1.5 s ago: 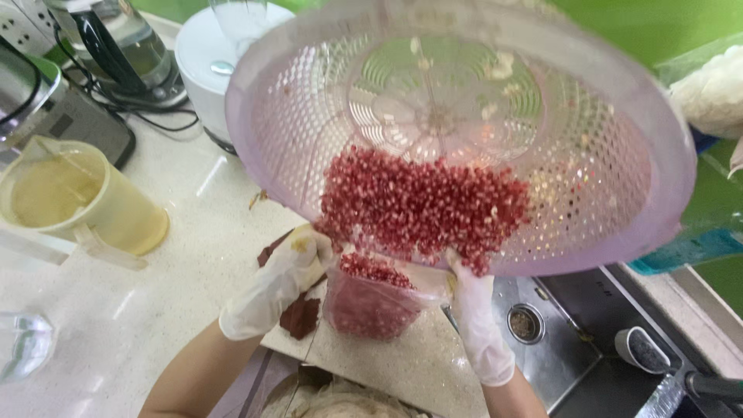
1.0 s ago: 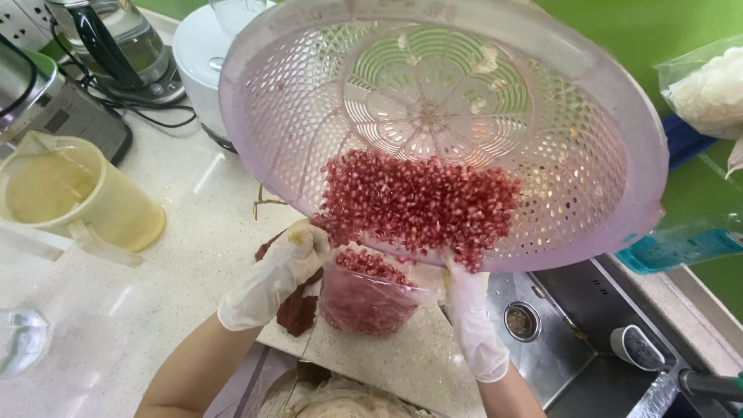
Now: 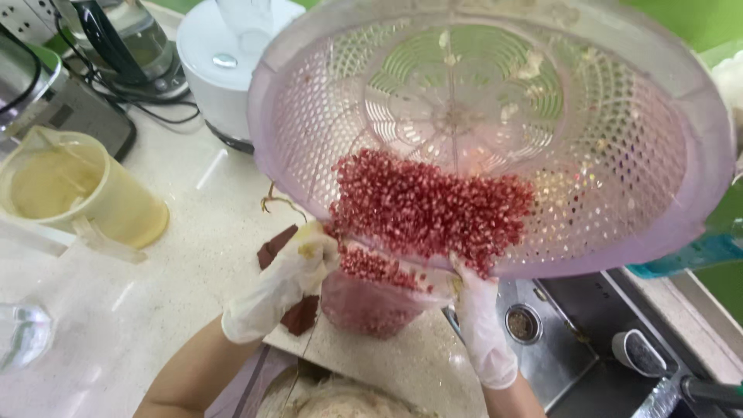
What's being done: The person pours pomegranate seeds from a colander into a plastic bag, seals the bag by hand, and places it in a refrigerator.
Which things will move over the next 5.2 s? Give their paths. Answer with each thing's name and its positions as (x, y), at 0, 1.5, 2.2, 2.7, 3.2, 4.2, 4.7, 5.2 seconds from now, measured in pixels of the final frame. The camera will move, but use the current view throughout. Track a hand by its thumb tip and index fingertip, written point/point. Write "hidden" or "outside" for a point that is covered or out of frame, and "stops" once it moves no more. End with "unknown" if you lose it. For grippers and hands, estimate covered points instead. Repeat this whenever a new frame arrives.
purple plastic colander: (482, 134) (424, 153) (436, 160) (423, 171) (375, 114) (440, 142) (475, 215) (460, 188)
clear plastic bag of pomegranate seeds: (374, 293) (372, 290) (373, 302) (374, 305) (372, 290) (374, 293) (368, 306) (367, 279)
left hand: (333, 260)/(327, 263) (328, 245)/(318, 256) (332, 257)/(318, 268) (335, 255)/(318, 264) (326, 241)/(329, 244) (330, 253)/(342, 238) (327, 227)/(333, 233) (339, 240)/(346, 229)
right hand: (455, 260)/(463, 249) (444, 275)/(462, 257) (448, 261)/(451, 259) (445, 262)/(446, 250) (434, 250)/(451, 230) (448, 256)/(450, 242) (461, 249)/(468, 234) (464, 241)/(464, 236)

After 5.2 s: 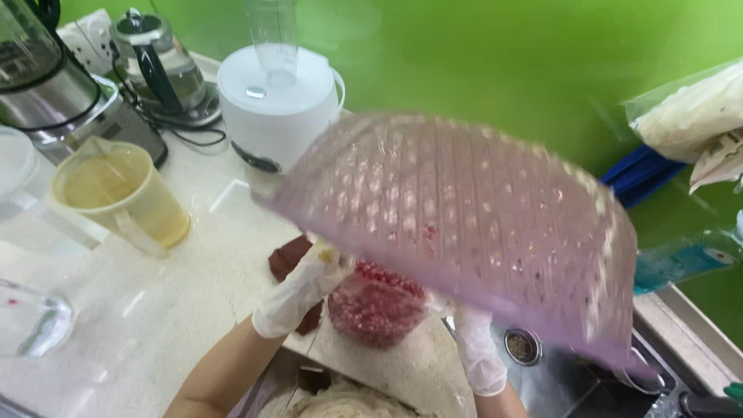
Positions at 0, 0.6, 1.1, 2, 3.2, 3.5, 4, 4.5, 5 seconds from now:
purple plastic colander: (459, 226) (471, 252) (466, 223) (443, 241) (423, 188) (423, 234) (645, 367) (612, 405) (547, 365)
clear plastic bag of pomegranate seeds: (375, 305) (372, 322) (379, 313) (373, 319) (383, 322) (383, 322) (386, 306) (383, 309) (385, 317)
left hand: (351, 269)/(357, 260) (344, 264)/(349, 248) (344, 264)/(350, 254) (347, 259)/(357, 260) (348, 252)/(358, 253) (356, 267)/(363, 260) (350, 276)/(364, 260) (355, 280)/(364, 267) (348, 277)/(360, 253)
right hand: (464, 276)/(464, 272) (467, 286)/(470, 281) (460, 282)/(463, 278) (437, 337)/(438, 330) (484, 301)/(488, 283) (534, 291)/(554, 277) outside outside (461, 318)/(464, 297)

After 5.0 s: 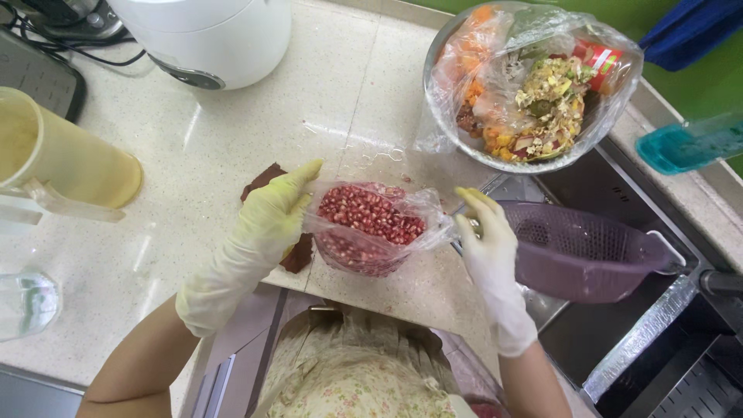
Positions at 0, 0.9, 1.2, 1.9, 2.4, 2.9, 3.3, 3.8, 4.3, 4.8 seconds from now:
clear plastic bag of pomegranate seeds: (371, 228) (376, 215) (368, 226) (374, 223) (382, 223) (398, 225) (377, 192) stops
left hand: (304, 198)/(315, 163) (306, 203)/(307, 164) (295, 213)/(296, 179) (282, 231)/(268, 187) (287, 236)/(281, 225) (293, 277)/(286, 240) (264, 379)/(255, 351) outside outside outside
right hand: (462, 221)/(465, 194) (440, 196)/(448, 195) (444, 205)/(448, 197) (368, 317)/(364, 309) (380, 325)/(373, 320) (383, 317)/(378, 309) (392, 397)/(388, 380) (363, 399)/(364, 385) outside outside

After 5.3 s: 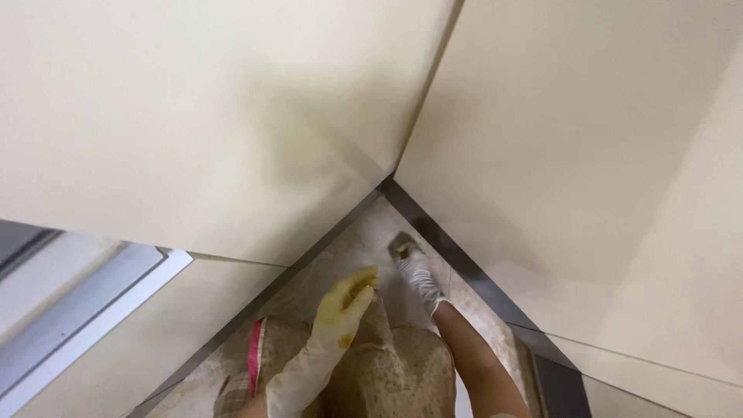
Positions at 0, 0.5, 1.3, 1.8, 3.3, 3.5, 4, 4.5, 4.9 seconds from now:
clear plastic bag of pomegranate seeds: outside outside (710, 261) (708, 280) (666, 397) (668, 398) (662, 391) (663, 383) (659, 369)
left hand: (369, 292)/(372, 272) (555, 329)/(584, 302) outside outside outside outside outside outside outside
right hand: (398, 258)/(395, 250) (456, 348)/(463, 346) outside outside outside outside outside outside outside

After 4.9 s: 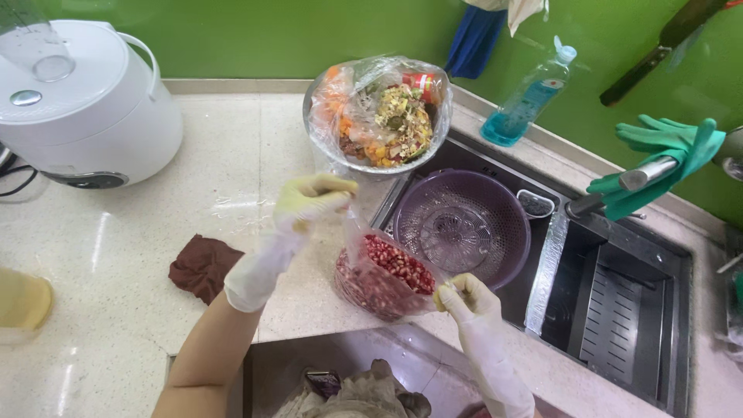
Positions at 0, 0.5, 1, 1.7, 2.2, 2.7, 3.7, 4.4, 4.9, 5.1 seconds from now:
clear plastic bag of pomegranate seeds: (387, 274) (423, 302) (483, 329) outside outside outside outside outside outside outside
left hand: (339, 201)/(346, 190) (414, 304)/(407, 284) (419, 288)/(446, 273) outside outside outside outside outside outside outside
right hand: (442, 290)/(443, 297) (461, 296)/(458, 302) (548, 339)/(545, 346) outside outside outside outside outside outside outside

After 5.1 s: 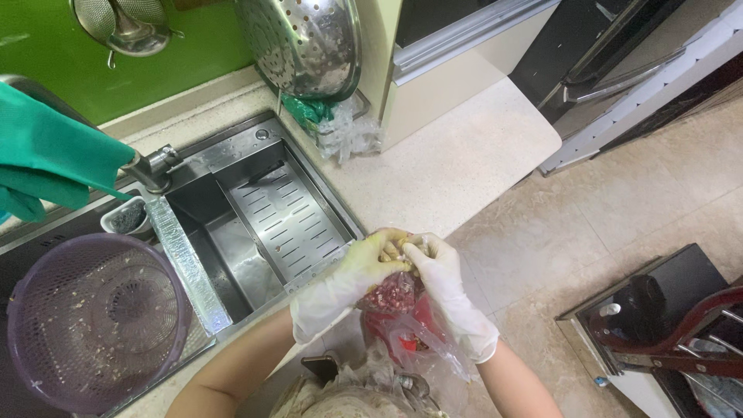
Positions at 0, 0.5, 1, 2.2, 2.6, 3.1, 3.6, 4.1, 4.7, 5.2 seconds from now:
clear plastic bag of pomegranate seeds: (389, 284) (392, 267) (390, 266) (397, 266) (387, 258) (456, 283) (663, 252) (624, 173) (638, 151) (607, 149)
black refrigerator door: (633, 41) (633, 41) (633, 41) (633, 41) (633, 41) (633, 41) (633, 41) (633, 41) outside outside
left hand: (405, 271)/(408, 243) (403, 257)/(405, 253) (401, 260)/(406, 257) (386, 263)/(386, 255) (390, 292)/(389, 257) (435, 274)/(434, 274) (640, 241)/(643, 233) (615, 178)/(612, 173) (631, 156)/(626, 153) (605, 146)/(601, 143)
right hand: (408, 247)/(405, 248) (410, 262)/(418, 223) (412, 262)/(421, 257) (411, 271)/(415, 269) (400, 274)/(407, 276) (572, 286)/(578, 270) (665, 243)/(666, 226) (589, 131)/(574, 125) (575, 124)/(560, 117) (637, 138)/(618, 120)

